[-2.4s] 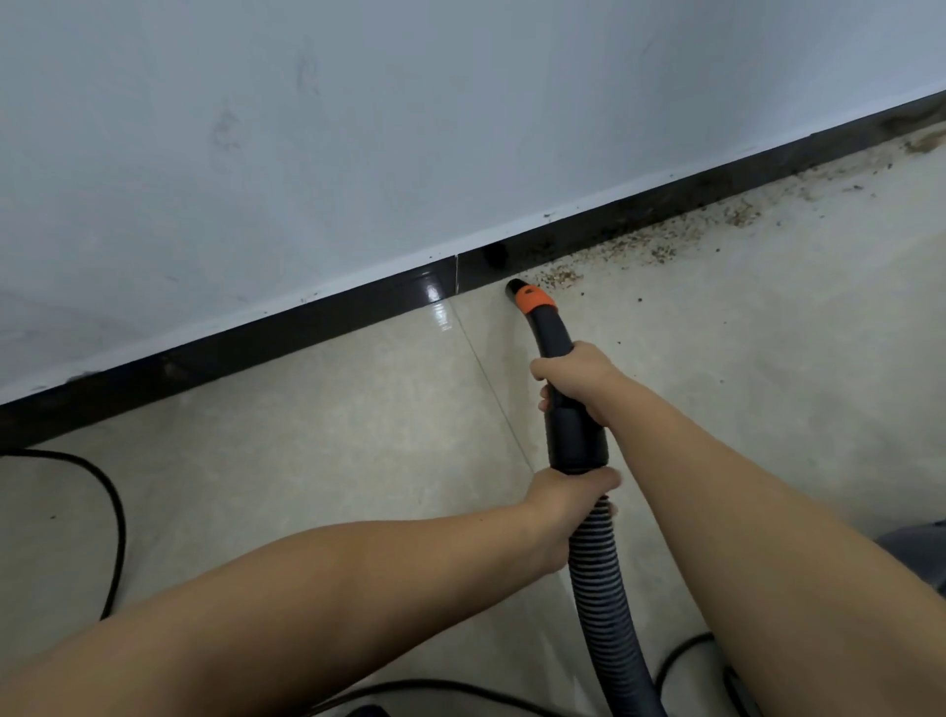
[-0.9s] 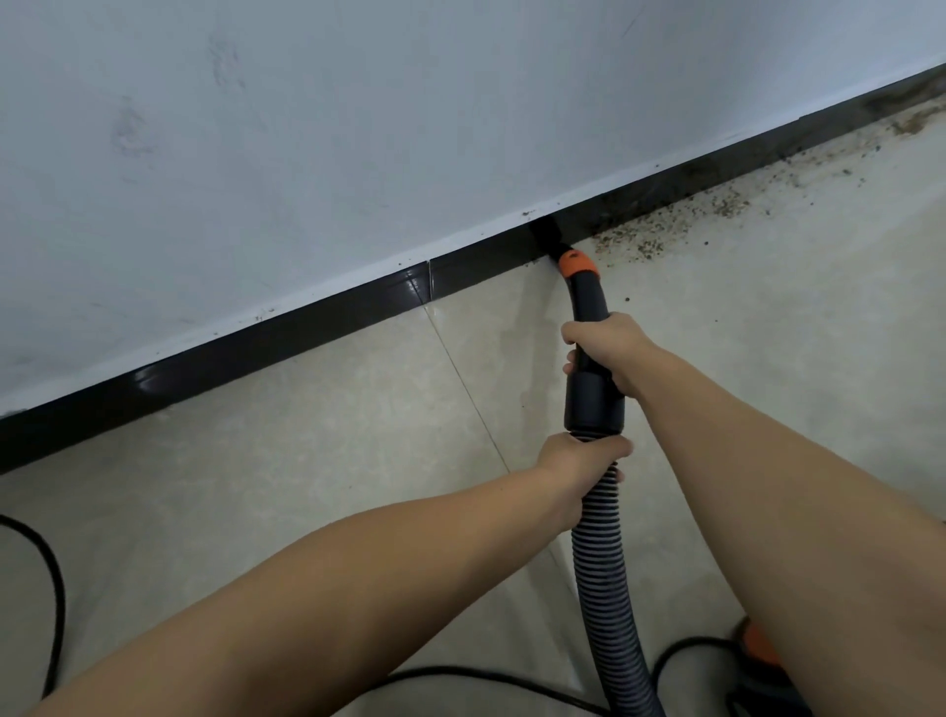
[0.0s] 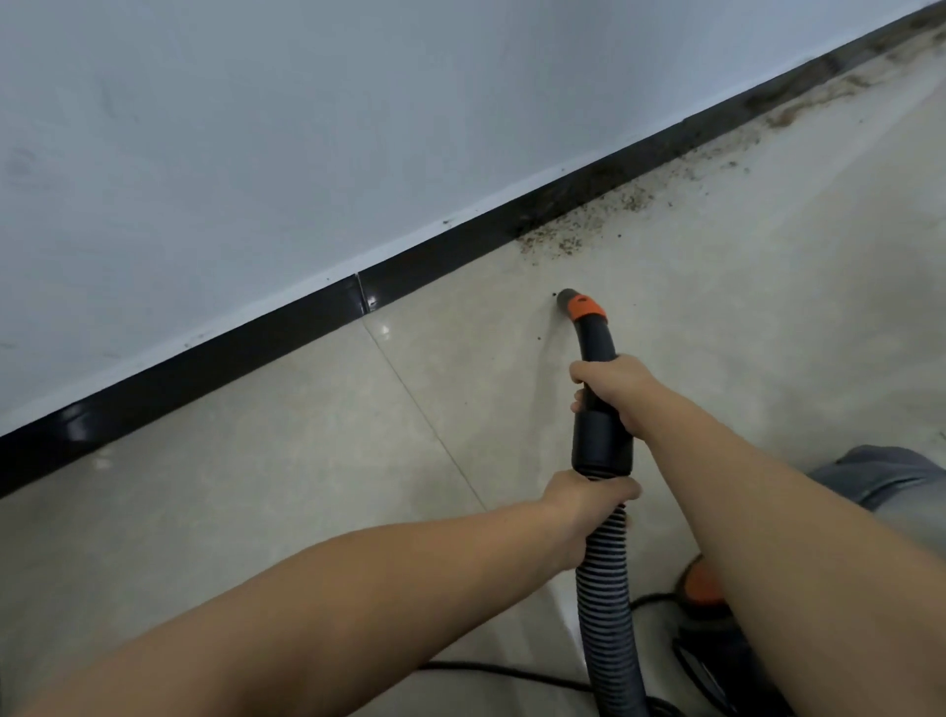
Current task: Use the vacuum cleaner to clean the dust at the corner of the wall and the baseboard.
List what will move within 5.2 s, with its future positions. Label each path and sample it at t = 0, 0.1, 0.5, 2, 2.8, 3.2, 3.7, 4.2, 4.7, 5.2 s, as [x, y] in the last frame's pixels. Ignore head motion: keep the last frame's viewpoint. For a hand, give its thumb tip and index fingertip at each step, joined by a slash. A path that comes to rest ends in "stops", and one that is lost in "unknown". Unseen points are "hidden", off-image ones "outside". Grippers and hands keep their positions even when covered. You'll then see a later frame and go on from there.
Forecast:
black vacuum hose with orange-collared nozzle: [600, 429] [590, 414] [546, 380] hidden hidden hidden hidden hidden hidden outside
left hand: [639, 493]/[622, 494] [626, 477]/[612, 477] [582, 434]/[570, 437] unknown
right hand: [573, 381]/[582, 377] [562, 368]/[572, 364] [519, 337]/[528, 331] unknown

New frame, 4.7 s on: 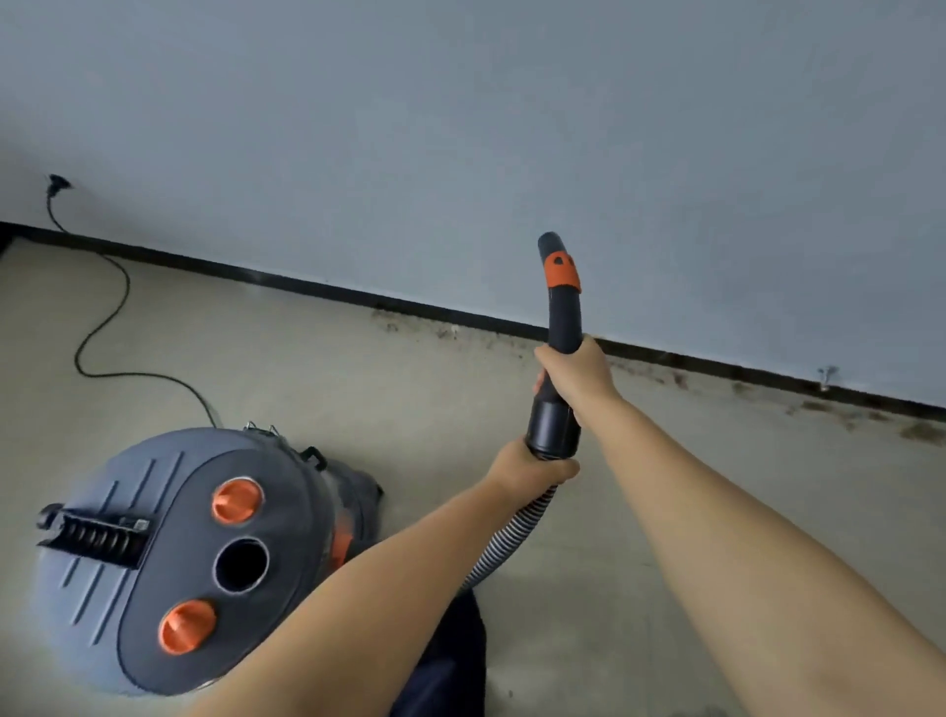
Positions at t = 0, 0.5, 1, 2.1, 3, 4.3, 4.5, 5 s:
black vacuum hose with orange-collared nozzle: [554, 417] [495, 363] [463, 385] [432, 380] [422, 360] [444, 378] [432, 375] [445, 388]
left hand: [576, 470]/[560, 456] [513, 382]/[493, 375] [481, 402]/[467, 397] [452, 393]/[446, 394] [443, 370]/[439, 373] [464, 388]/[460, 392] [451, 384]/[449, 387] [465, 397]/[462, 400]
right hand: [541, 361]/[550, 354] [476, 326]/[482, 327] [448, 367]/[450, 363] [411, 367]/[412, 365] [404, 347]/[405, 344] [424, 364]/[426, 361] [411, 361]/[412, 358] [423, 371]/[425, 366]

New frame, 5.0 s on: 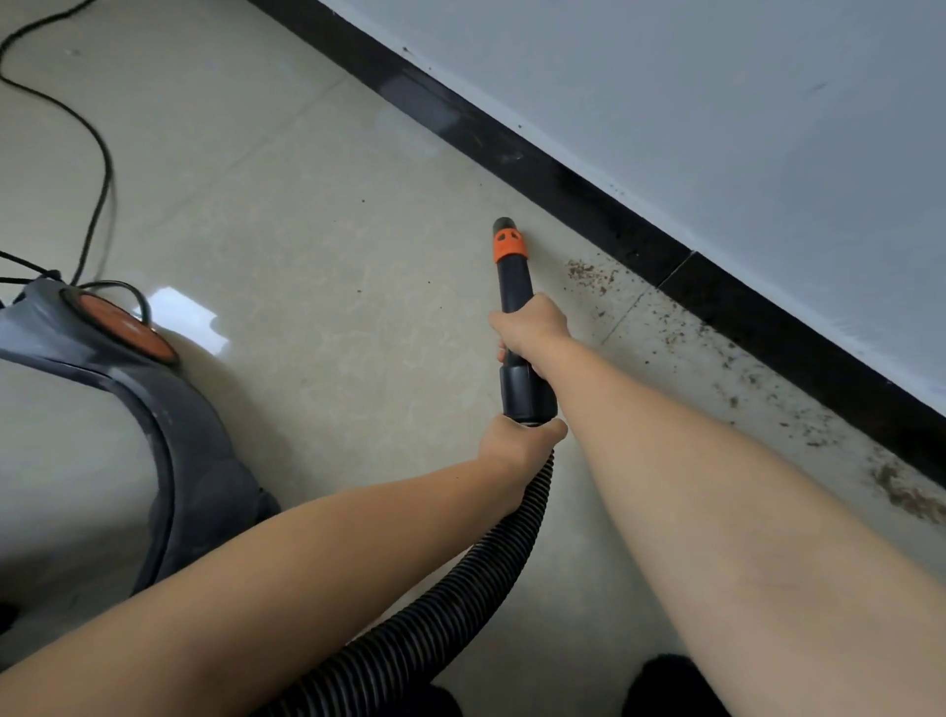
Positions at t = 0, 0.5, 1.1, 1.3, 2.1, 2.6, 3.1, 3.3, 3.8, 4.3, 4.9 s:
black vacuum hose with orange-collared nozzle: [526, 383] [527, 422] [557, 504] [586, 527] [556, 428] [623, 489] [670, 483] [649, 461] [600, 412] [537, 423] [525, 485]
left hand: [562, 432]/[550, 436] [548, 496]/[533, 491] [567, 591]/[550, 583] [593, 619]/[573, 606] [577, 500]/[560, 493] [631, 570]/[610, 554] [686, 559]/[663, 543] [666, 531]/[646, 520] [626, 469]/[609, 466] [564, 486]/[549, 488] [543, 572]/[522, 566]
right hand: [498, 319]/[510, 314] [516, 355]/[529, 348] [565, 429]/[575, 422] [601, 450]/[610, 444] [548, 362]/[558, 354] [633, 421]/[640, 414] [663, 414]/[677, 412] [638, 391]/[652, 387] [582, 346]/[591, 339] [521, 358]/[529, 349] [521, 412]/[526, 406]

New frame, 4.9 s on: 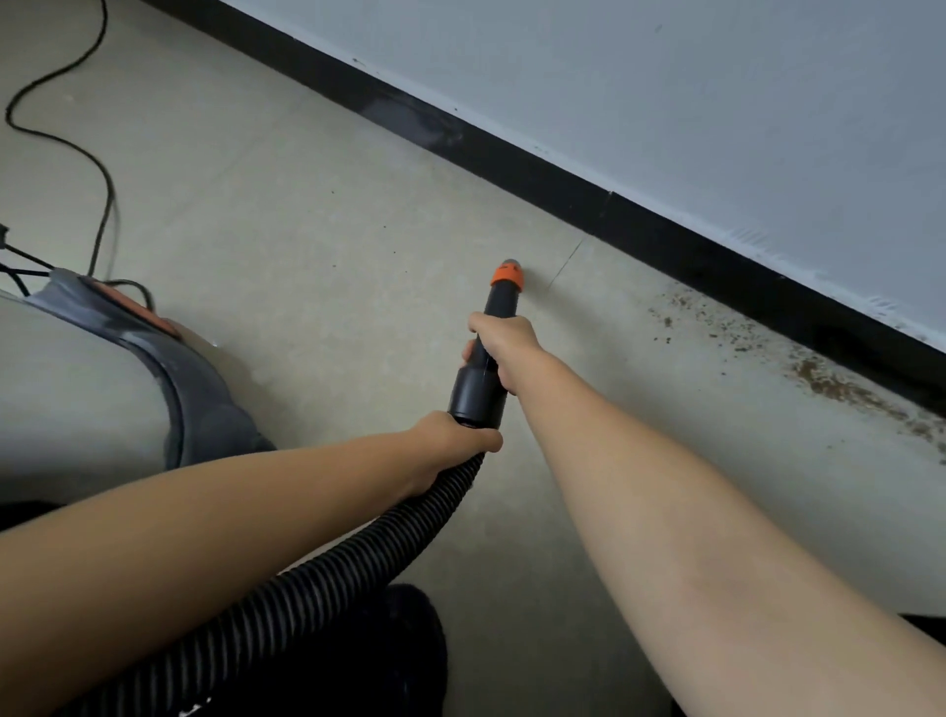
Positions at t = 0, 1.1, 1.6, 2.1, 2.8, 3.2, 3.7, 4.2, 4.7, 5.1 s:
black vacuum hose with orange-collared nozzle: [479, 387] [592, 414] [671, 490] [675, 465] [728, 487] [744, 465] [699, 433] [683, 439] [798, 483] [767, 475]
left hand: [497, 449]/[481, 449] [602, 481]/[581, 478] [669, 563]/[651, 544] [683, 532]/[665, 516] [728, 552]/[709, 531] [753, 530]/[732, 511] [713, 491]/[693, 480] [687, 501]/[672, 494] [803, 556]/[782, 546] [771, 544]/[752, 534]
right hand: [472, 331]/[477, 328] [594, 355]/[604, 355] [681, 423]/[691, 424] [671, 396]/[682, 395] [732, 421]/[741, 425] [736, 400]/[746, 401] [686, 368]/[694, 366] [686, 377]/[698, 380] [802, 420]/[803, 423] [772, 408]/[776, 411]

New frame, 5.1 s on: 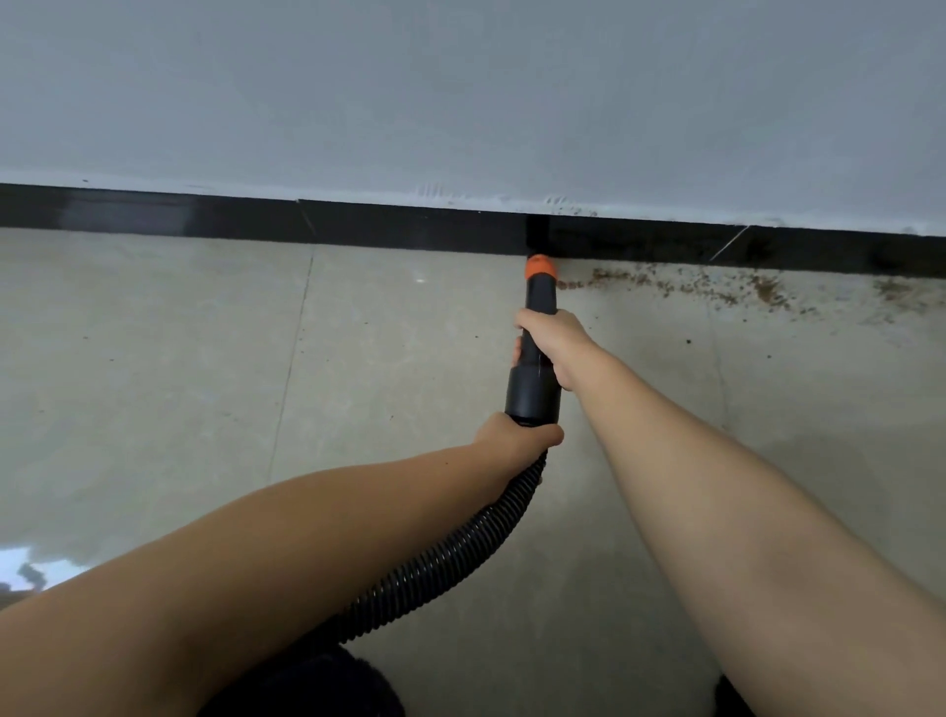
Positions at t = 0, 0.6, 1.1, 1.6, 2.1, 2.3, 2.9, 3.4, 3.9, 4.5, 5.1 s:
black vacuum hose with orange-collared nozzle: [534, 386] [559, 436] [560, 423] [586, 490] [678, 437] [706, 446] [647, 424] [720, 406] [683, 407] [605, 417] [691, 457]
left hand: [558, 442]/[544, 441] [583, 495]/[567, 492] [593, 479]/[578, 480] [622, 548]/[598, 540] [705, 494]/[689, 488] [731, 505]/[714, 494] [680, 473]/[663, 470] [744, 459]/[725, 450] [709, 455]/[682, 449] [638, 466]/[622, 466] [712, 518]/[695, 507]
right hand: [513, 328]/[520, 328] [544, 374]/[554, 368] [537, 362]/[545, 356] [567, 420]/[577, 413] [661, 376]/[672, 372] [688, 385]/[698, 381] [618, 363]/[625, 359] [705, 348]/[712, 346] [661, 347]/[669, 341] [582, 357]/[591, 350] [694, 394]/[696, 393]

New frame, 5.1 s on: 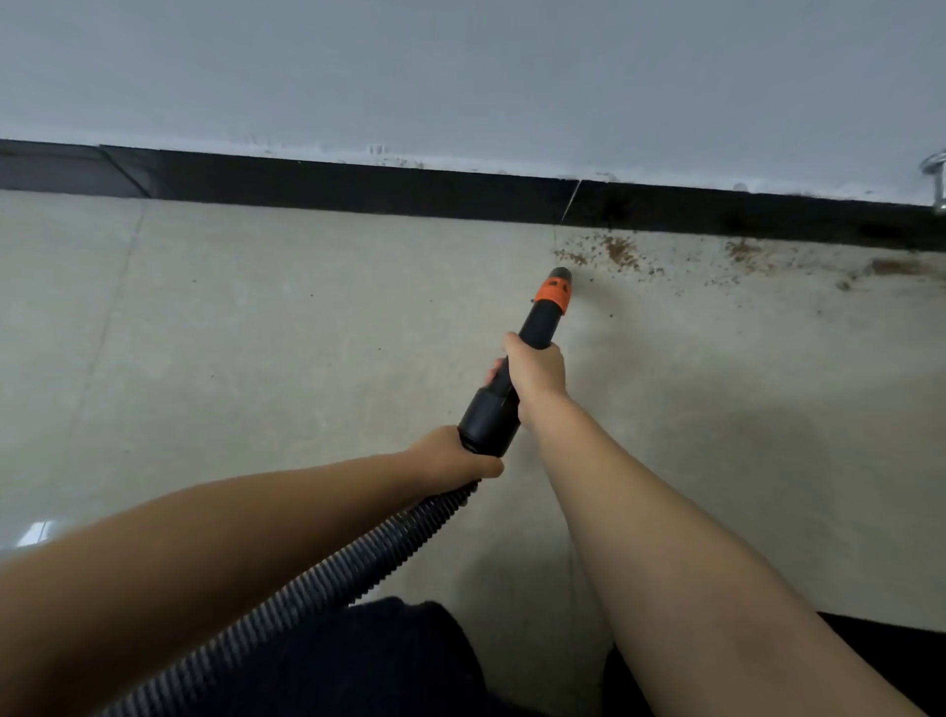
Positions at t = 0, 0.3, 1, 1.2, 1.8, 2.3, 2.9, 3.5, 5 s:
black vacuum hose with orange-collared nozzle: [492, 411] [564, 420] [571, 396] [631, 418] [609, 399] [627, 388] [620, 368] [636, 360] [608, 411]
left hand: [499, 469]/[489, 459] [565, 481]/[552, 474] [591, 453]/[573, 449] [648, 479]/[626, 475] [636, 454]/[619, 450] [647, 442]/[628, 434] [643, 418]/[625, 412] [657, 410]/[641, 404] [643, 467]/[625, 465]
right hand: [503, 348]/[511, 349] [576, 361]/[583, 364] [558, 332]/[566, 332] [622, 355]/[633, 355] [590, 338]/[598, 335] [614, 326]/[619, 324] [602, 308]/[607, 306] [617, 301]/[622, 300] [571, 351]/[580, 349]

